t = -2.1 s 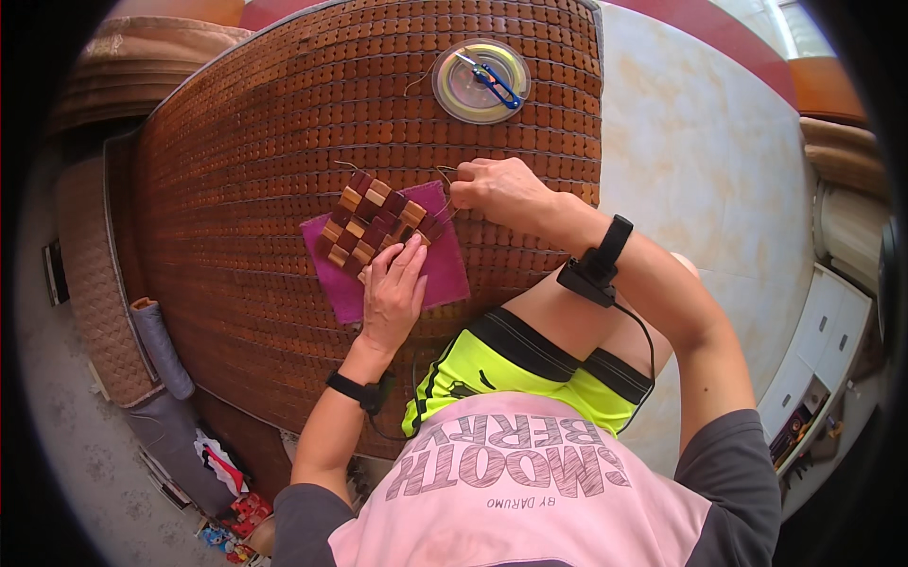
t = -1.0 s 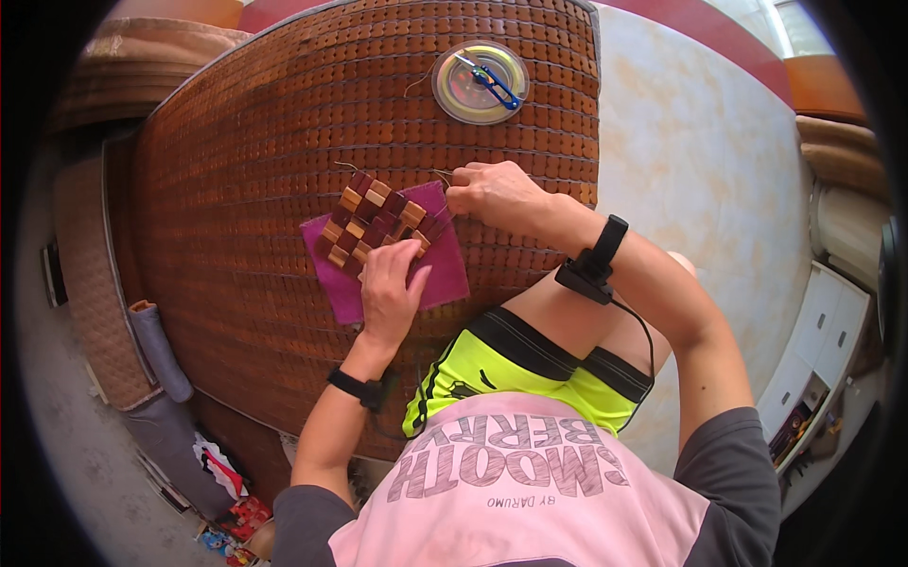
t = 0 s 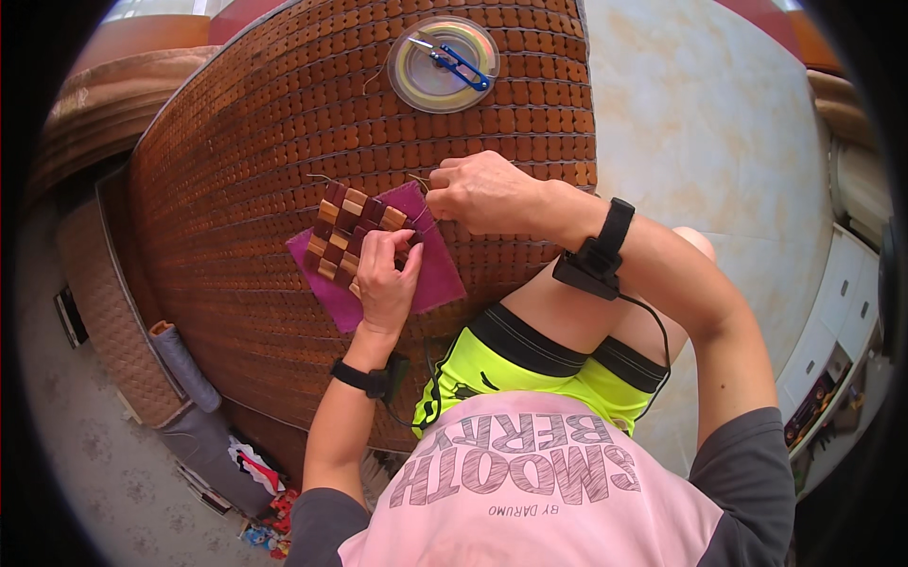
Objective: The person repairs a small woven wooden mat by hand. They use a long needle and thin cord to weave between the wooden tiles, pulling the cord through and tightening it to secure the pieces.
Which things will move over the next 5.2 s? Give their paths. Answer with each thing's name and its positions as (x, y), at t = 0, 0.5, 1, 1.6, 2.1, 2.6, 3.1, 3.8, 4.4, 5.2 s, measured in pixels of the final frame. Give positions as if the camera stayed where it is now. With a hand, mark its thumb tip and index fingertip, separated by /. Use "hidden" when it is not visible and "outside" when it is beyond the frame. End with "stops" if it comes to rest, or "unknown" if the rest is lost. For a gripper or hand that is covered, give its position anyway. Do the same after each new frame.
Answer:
long metal needle: (420, 215) (417, 228) (419, 221) (423, 238) (427, 255) (466, 306) hidden hidden (425, 246) (416, 247)
thin tan cord: (418, 181) (416, 179) (415, 178) (473, 182) (410, 241) (431, 299) (426, 344) (438, 244) (436, 260) (431, 259)
left hand: (415, 247)/(406, 236) (410, 261)/(394, 251) (422, 250)/(409, 241) (392, 244)/(403, 245) (409, 249)/(404, 241) (431, 234)/(428, 212) (434, 235)/(433, 215) (426, 252)/(409, 240) (403, 258)/(398, 256) (400, 259)/(396, 255)
right hand: (455, 213)/(444, 205) (443, 222)/(435, 215) (437, 227)/(434, 214) (417, 244)/(418, 236) (444, 226)/(444, 229) (454, 335)/(459, 335) (462, 382)/(463, 380) (447, 197)/(444, 199) (453, 230)/(444, 227) (441, 240)/(435, 237)

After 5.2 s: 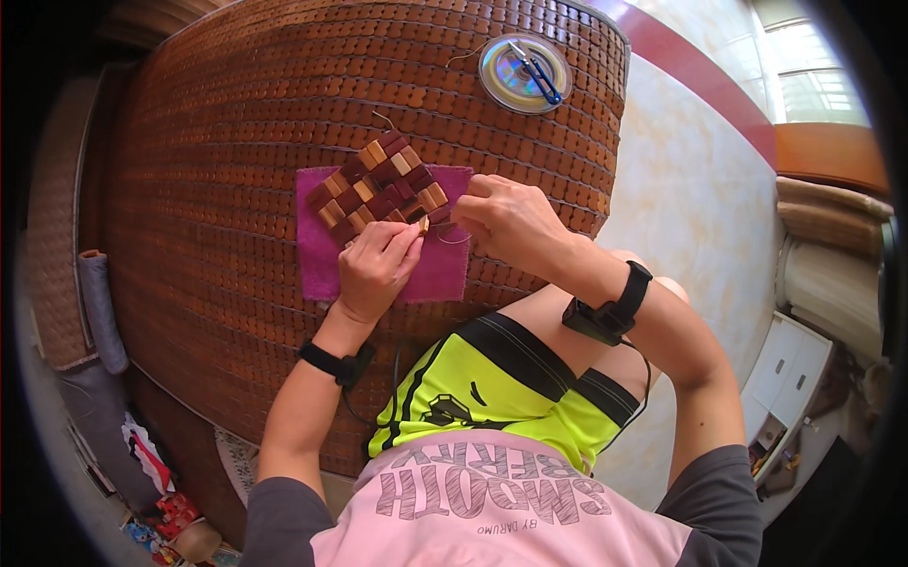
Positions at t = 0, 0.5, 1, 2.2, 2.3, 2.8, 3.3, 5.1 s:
long metal needle: (441, 224) (442, 226) hidden hidden hidden (382, 324) (503, 143) (426, 238)
thin tan cord: (453, 241) (451, 240) (450, 241) hidden hidden (416, 280) (480, 207) (441, 248)
left hand: (414, 236)/(416, 227) (412, 250)/(403, 231) (411, 244)/(402, 238) (370, 219)/(397, 234) (376, 216)/(398, 227) (405, 251)/(430, 228) (414, 255)/(404, 242) (404, 253)/(401, 250)
right hand: (468, 225)/(466, 219) (458, 223)/(447, 210) (448, 224)/(443, 214) (445, 246)/(439, 240) (432, 252)/(429, 251) (392, 342)/(401, 328) (511, 175)/(507, 163) (458, 233)/(455, 231)

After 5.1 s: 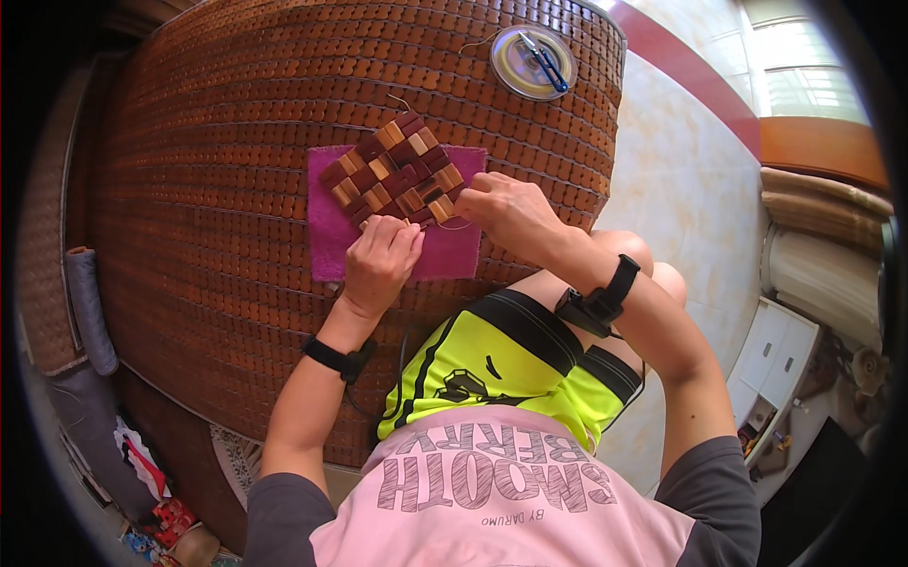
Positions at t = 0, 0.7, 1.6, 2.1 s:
left hand: (416, 232)/(414, 228) (409, 244)/(402, 217) (401, 226)/(392, 202) (381, 216)/(387, 200)
right hand: (469, 213)/(466, 210) (453, 217)/(450, 209) (411, 238)/(419, 231) (415, 232)/(420, 226)

